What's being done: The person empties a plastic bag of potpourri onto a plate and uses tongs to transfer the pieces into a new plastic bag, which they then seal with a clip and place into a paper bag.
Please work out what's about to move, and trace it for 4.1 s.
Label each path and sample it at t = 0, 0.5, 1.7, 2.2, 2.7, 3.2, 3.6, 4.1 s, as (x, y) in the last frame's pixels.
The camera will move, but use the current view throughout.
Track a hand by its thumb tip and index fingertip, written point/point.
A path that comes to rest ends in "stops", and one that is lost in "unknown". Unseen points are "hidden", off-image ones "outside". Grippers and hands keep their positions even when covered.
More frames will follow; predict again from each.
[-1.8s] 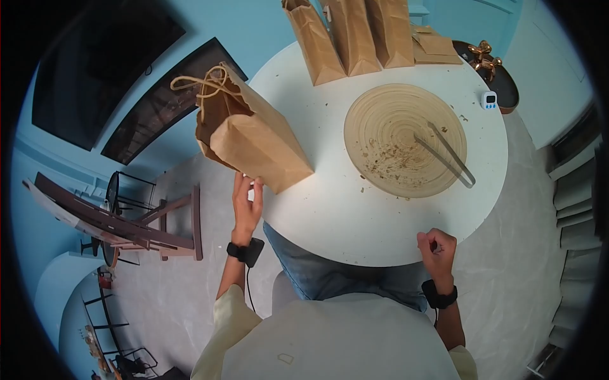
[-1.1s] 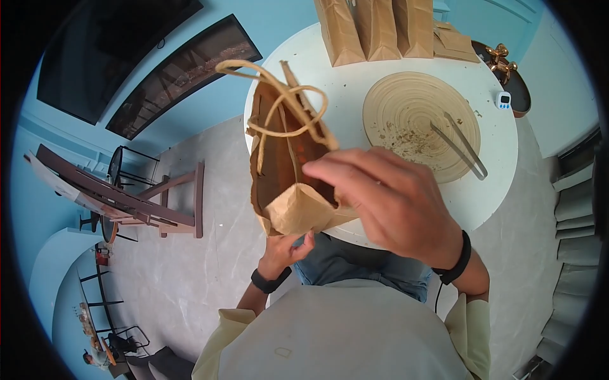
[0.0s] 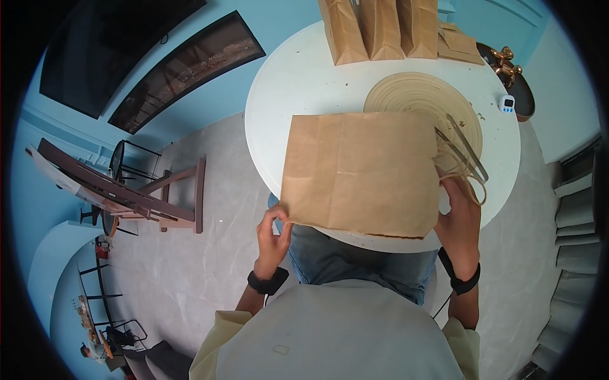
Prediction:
brown paper bag with handles: (360, 173) (336, 203) (266, 160) (275, 154) (282, 154) (280, 151) (267, 119) (309, 87)
clear zip bag with orange dots: hidden hidden (438, 218) (423, 223) (423, 223) (421, 220) (426, 221) (430, 223)
left hand: (291, 219)/(284, 215) (271, 243)/(263, 241) (235, 214)/(229, 213) (247, 205)/(240, 190) (244, 197)/(226, 181) (230, 179)/(239, 173) (205, 143)/(206, 145) (278, 91)/(262, 89)
right hand: (436, 197)/(436, 166) (377, 234)/(376, 196) (460, 230)/(459, 200) (433, 238)/(426, 218) (432, 236)/(425, 216) (432, 237)/(426, 218) (435, 237)/(428, 220) (437, 238)/(430, 221)

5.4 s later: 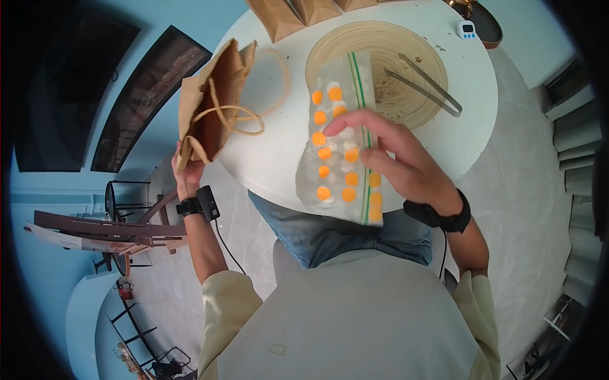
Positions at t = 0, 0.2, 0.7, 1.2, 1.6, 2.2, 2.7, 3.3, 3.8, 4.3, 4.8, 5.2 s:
brown paper bag with handles: (214, 103) (193, 119) (225, 127) (234, 121) (234, 132) (251, 155) (243, 157) (259, 146) (227, 143) (239, 111) (224, 93) (232, 66)
clear zip bag with orange dots: (338, 142) (318, 123) (335, 126) (339, 109) stops
red sealing clip: hidden hidden hidden hidden hidden hidden hidden (297, 134) (308, 149) (311, 150) (314, 150) (303, 140)
left hand: (176, 142)/(189, 132) (181, 150)/(195, 138) (189, 146)/(206, 133) (190, 156)/(203, 144) (184, 169)/(197, 153) (181, 192)/(194, 174) (179, 200)/(191, 181) (240, 180)/(228, 174) (198, 186)/(199, 179) (237, 154)/(229, 142) (239, 115)/(230, 106) (248, 85)/(240, 77)
right hand: (375, 160)/(335, 137) (349, 131)/(318, 114) (378, 126)/(364, 103) (374, 122)/(370, 107) (280, 164)/(273, 157) (272, 185)/(244, 164) (289, 184)/(271, 169) (301, 136)/(296, 130) (323, 151)/(322, 146) (329, 154)/(327, 146) (332, 152)/(329, 147) (320, 138)/(314, 132)

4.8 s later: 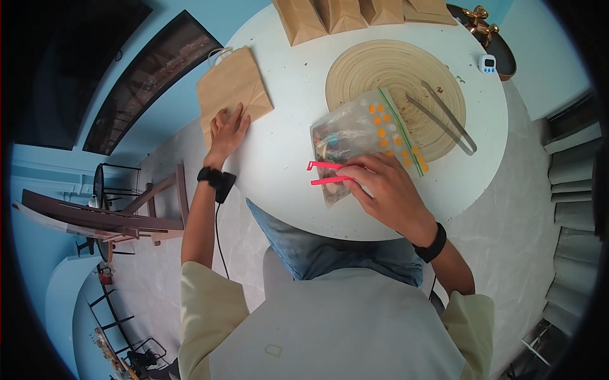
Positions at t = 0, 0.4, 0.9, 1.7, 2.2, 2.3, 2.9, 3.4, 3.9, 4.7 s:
brown paper bag with handles: (233, 92) (243, 64) (240, 66) (243, 64) (267, 71) stops
clear zip bag with orange dots: (364, 135) (364, 135) (364, 135) (364, 135) (367, 146) (363, 146) (336, 159) (337, 165) (337, 157) (268, 141)
red sealing clip: (328, 173) (315, 160) (295, 94) (309, 98) stops
potpourri pieces: (329, 155) (329, 155) (329, 155) (329, 155) (334, 171) (334, 177) hidden hidden (329, 151) (281, 157)
left hand: (246, 118)/(237, 107) (259, 87)/(251, 76) (257, 82)/(251, 71) (259, 86)/(249, 75) (333, 136)/(339, 133) (343, 138)/(348, 133) (341, 142)/(341, 149) (347, 154)/(346, 161) (307, 151)/(298, 168) (218, 135)/(227, 150)
right hand: (351, 181)/(348, 175) (343, 167)/(337, 159) (308, 108)/(316, 99) (408, 136)/(414, 117) (407, 135)/(407, 129) (403, 135)/(400, 126) (352, 168)/(355, 148) (350, 176)/(355, 149) (383, 159)/(378, 144) (415, 167)/(407, 178)

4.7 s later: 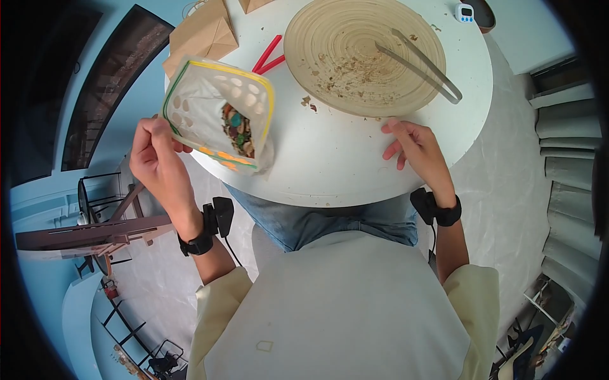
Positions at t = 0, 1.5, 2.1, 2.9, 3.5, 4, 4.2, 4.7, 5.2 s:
clear zip bag with orange dots: (221, 114) (247, 110) (265, 110) (308, 118) (303, 115) (312, 116) (308, 111) (284, 71) (301, 50)
round bamboo plate: (364, 56) (349, 67) stops
metal tongs: (422, 66) (403, 64) (357, 102) (363, 119) (348, 110) (343, 113) (346, 107) (370, 85) (407, 84)
potpourri pieces: (238, 129) (254, 124) (260, 120) (270, 142) (265, 142) (268, 147) (256, 136) (232, 96) (243, 60)
left hand: (159, 120)/(173, 134) (199, 107)/(211, 125) (220, 94)/(228, 115) (231, 118)/(238, 122) (230, 133)/(240, 128) (244, 125)/(258, 118) (235, 124)/(252, 113) (213, 74)/(225, 69) (238, 28)/(243, 29)
right hand: (393, 120)/(386, 134) (419, 81)/(422, 59) (396, 126)/(384, 82) (373, 135)/(363, 113) (359, 128)/(352, 100) (368, 126)/(359, 97) (369, 119)/(357, 90) (383, 103)/(385, 75) (423, 105)/(431, 81)

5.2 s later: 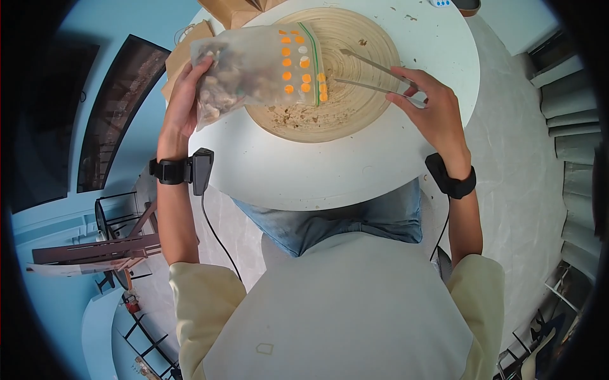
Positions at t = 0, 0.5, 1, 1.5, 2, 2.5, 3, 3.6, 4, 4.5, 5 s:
clear zip bag with orange dots: (259, 68) (266, 54) (257, 51) (246, 44) (225, 46) (223, 51) (199, 107) (218, 148) (226, 156) (216, 166) (217, 166)
metal tongs: (381, 79) (393, 84) (394, 90) (393, 90) (392, 90) (392, 91) (394, 94) (388, 85) (258, 196) (254, 173) (239, 145)
potpourri pieces: (226, 81) (288, 58) (331, 65) (313, 74) stops
left hand: (208, 58)/(216, 56) (227, 26)/(217, 25) (218, 15)/(213, 14) outside (163, 10)/(167, 11) (150, 38)/(156, 35) (162, 145)/(167, 135) (213, 191)/(199, 196) (218, 203)/(214, 201) (210, 203)/(216, 200) (211, 207)/(217, 205)
right hand: (391, 97)/(396, 72) (403, 104)/(410, 79) (403, 109)/(410, 85) (403, 110)/(411, 86) (401, 111)/(408, 86) (401, 112)/(408, 86) (404, 114)/(411, 89) (405, 115)/(418, 87) (278, 207)/(263, 179) (277, 187)/(276, 163) (259, 159)/(259, 138)

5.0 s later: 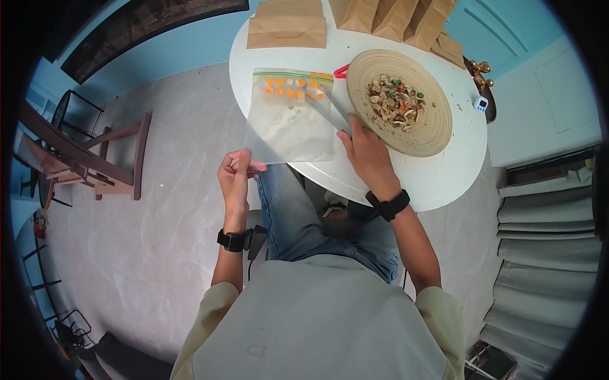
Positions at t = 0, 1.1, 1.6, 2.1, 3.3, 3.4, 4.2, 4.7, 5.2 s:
clear zip bag with orange dots: (289, 116) (313, 88) (313, 98) (313, 98) (302, 92) (301, 92) (296, 89) stops
metal tongs: (330, 112) (391, 165) (388, 167) (388, 166) (370, 162) (366, 158) (422, 160) (467, 142) (469, 139)
left hand: (247, 151)/(251, 154) (323, 100)/(315, 78) (336, 80)/(336, 68) (329, 78)/(330, 70) (308, 130)/(304, 111) stops
right hand: (342, 134)/(352, 118) (398, 186)/(406, 165) (395, 190)/(403, 166) (396, 190)/(404, 167) (383, 182)/(391, 163) (377, 179)/(384, 158) (424, 187)/(433, 170) (469, 154)/(475, 155) (467, 152)/(476, 153)

